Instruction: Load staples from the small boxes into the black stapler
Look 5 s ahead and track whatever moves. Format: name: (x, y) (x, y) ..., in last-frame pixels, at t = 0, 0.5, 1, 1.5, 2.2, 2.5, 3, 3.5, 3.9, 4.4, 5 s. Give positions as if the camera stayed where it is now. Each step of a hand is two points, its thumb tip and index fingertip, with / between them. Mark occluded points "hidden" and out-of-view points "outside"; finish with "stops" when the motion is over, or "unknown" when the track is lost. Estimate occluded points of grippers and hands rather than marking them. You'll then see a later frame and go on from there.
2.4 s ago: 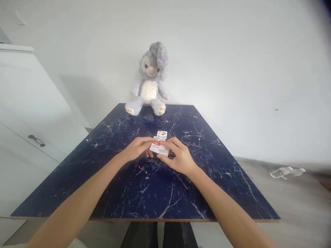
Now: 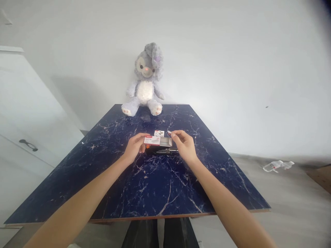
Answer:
red and white staple box: (153, 140) (160, 142) (164, 150) (170, 166) stops
silver strip of staples: (169, 132) (169, 135) (167, 136) (177, 133) (169, 149) (169, 149) (170, 149) stops
left hand: (146, 139)/(150, 137) (150, 141)/(154, 137) (160, 154)/(164, 144) (152, 146)/(155, 145) (152, 150)/(155, 139) (152, 150)/(155, 141) (152, 151)/(156, 142) (152, 151)/(156, 143) (146, 141)/(151, 137) (145, 156)/(153, 146) (147, 157)/(152, 145)
right hand: (173, 135)/(171, 135) (171, 137)/(170, 137) (169, 140)/(169, 139) (178, 133)/(176, 132) (172, 150)/(170, 149) (172, 150)/(170, 149) (172, 151)/(170, 149) (172, 151)/(169, 149) (174, 146)/(172, 147) (180, 146)/(177, 144) (178, 148)/(173, 147)

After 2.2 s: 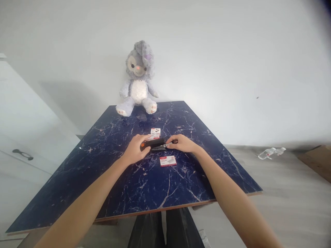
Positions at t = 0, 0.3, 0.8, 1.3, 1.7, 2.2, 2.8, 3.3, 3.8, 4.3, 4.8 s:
left hand: (148, 147)/(151, 136) (149, 147)/(151, 138) (149, 148)/(153, 139) (149, 148)/(153, 140) (142, 139)/(147, 135) (143, 154)/(150, 143) (144, 155)/(149, 143) (144, 154)/(148, 145) (144, 159)/(149, 149) (147, 165)/(149, 154) (147, 166)/(151, 153)
right hand: (169, 146)/(167, 145) (169, 146)/(167, 145) (169, 146)/(167, 145) (169, 146)/(166, 145) (170, 141)/(168, 142) (176, 141)/(173, 140) (174, 144)/(169, 143) (170, 145)/(165, 142) (170, 145)/(164, 143) (169, 145)/(166, 146) (169, 145)/(167, 148)

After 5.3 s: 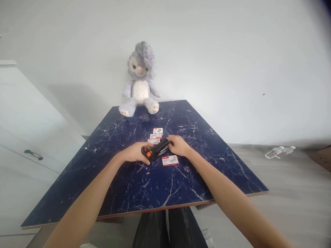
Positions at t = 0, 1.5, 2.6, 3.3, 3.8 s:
black stapler with orange tip: (158, 149) (170, 146) (167, 145) stops
red and white staple box: (170, 161) (170, 161) (178, 165) (178, 161) (161, 147)
red and white staple box: (154, 141) (163, 152) (161, 152) (161, 149) (161, 149)
left hand: (150, 165)/(155, 150) (161, 161)/(165, 145) (163, 158)/(168, 154) (174, 173)/(177, 160) (162, 154)/(164, 142)
right hand: (171, 143)/(168, 146) (174, 142)/(170, 141) (174, 166)/(177, 164) (175, 172)/(182, 166) (171, 178)/(167, 170)

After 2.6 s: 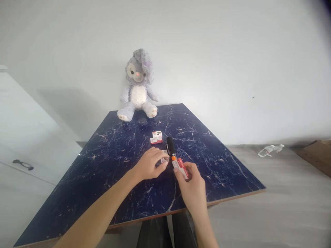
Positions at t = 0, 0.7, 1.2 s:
red and white staple box: (180, 168) (181, 164) (162, 151)
left hand: (166, 162)/(170, 158) (178, 177)/(180, 163) (164, 158)/(166, 146)
right hand: (177, 169)/(180, 167) (179, 176)/(185, 169) (175, 182)/(171, 174)

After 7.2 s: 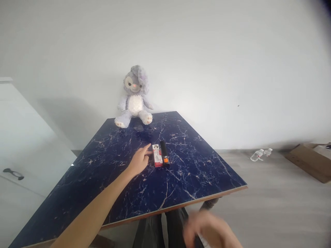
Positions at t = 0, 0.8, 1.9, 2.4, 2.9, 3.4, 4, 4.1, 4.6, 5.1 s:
black stapler with orange tip: (164, 154) (176, 144) (188, 132) (188, 133) (187, 133) (187, 131) (181, 130) (177, 131) (134, 146) (118, 146)
red and white staple box: (158, 164) (171, 150) (183, 137) (184, 138) (183, 137) (183, 137) (180, 139) (174, 141) (125, 156) hidden
red and white staple box: (158, 166) (171, 152) (183, 139) (184, 140) (183, 139) (183, 139) (180, 141) (174, 143) (126, 159) hidden
red and white staple box: (158, 157) (170, 146) (182, 133) (183, 134) (182, 133) (182, 133) (178, 135) (173, 137) (126, 152) (119, 150)
small white box with stapler picture: (156, 147) (167, 139) (181, 128) (181, 129) (181, 128) (181, 128) (175, 130) (170, 132) (130, 143) (125, 142)
left hand: (146, 156)/(151, 143) (171, 153)/(170, 137) (184, 141)/(176, 127) (184, 140)/(180, 129) (174, 143)/(173, 135) (119, 145)/(109, 138) (121, 145)/(112, 139) (126, 145)/(119, 137) (110, 142)/(111, 140) unknown
right hand: outside/(184, 213) (178, 154)/(181, 136) (190, 139)/(195, 127) (188, 141)/(192, 128) (201, 138)/(200, 131) (191, 131)/(193, 130) (183, 130)/(182, 134) (177, 133)/(177, 136) (131, 145)/(137, 146) (123, 147)/(127, 136)

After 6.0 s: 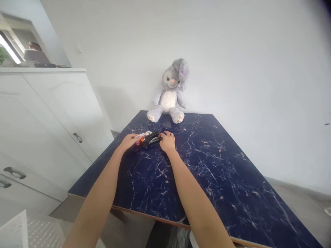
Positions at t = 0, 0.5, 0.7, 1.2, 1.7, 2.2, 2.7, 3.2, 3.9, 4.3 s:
red and white staple box: (140, 136) (133, 128) (138, 126) (147, 129) (160, 139) (162, 140) (162, 142) (162, 142) (160, 139) (136, 128)
left hand: (142, 137)/(142, 136) (132, 129)/(133, 125) (138, 129)/(137, 123) (147, 131)/(146, 127) (155, 140)/(157, 135) (158, 141)/(160, 137) (159, 142)/(160, 138) (158, 141)/(160, 137) (159, 141)/(159, 135) (135, 130)/(134, 129)
right hand: (164, 139)/(160, 136) (166, 135)/(166, 134) (165, 137)/(163, 134) (165, 137)/(163, 134) (172, 135)/(172, 135) (170, 140)/(169, 139) (171, 140)/(170, 140) (173, 139)/(173, 140) (165, 144)/(169, 131) (171, 140)/(169, 136)

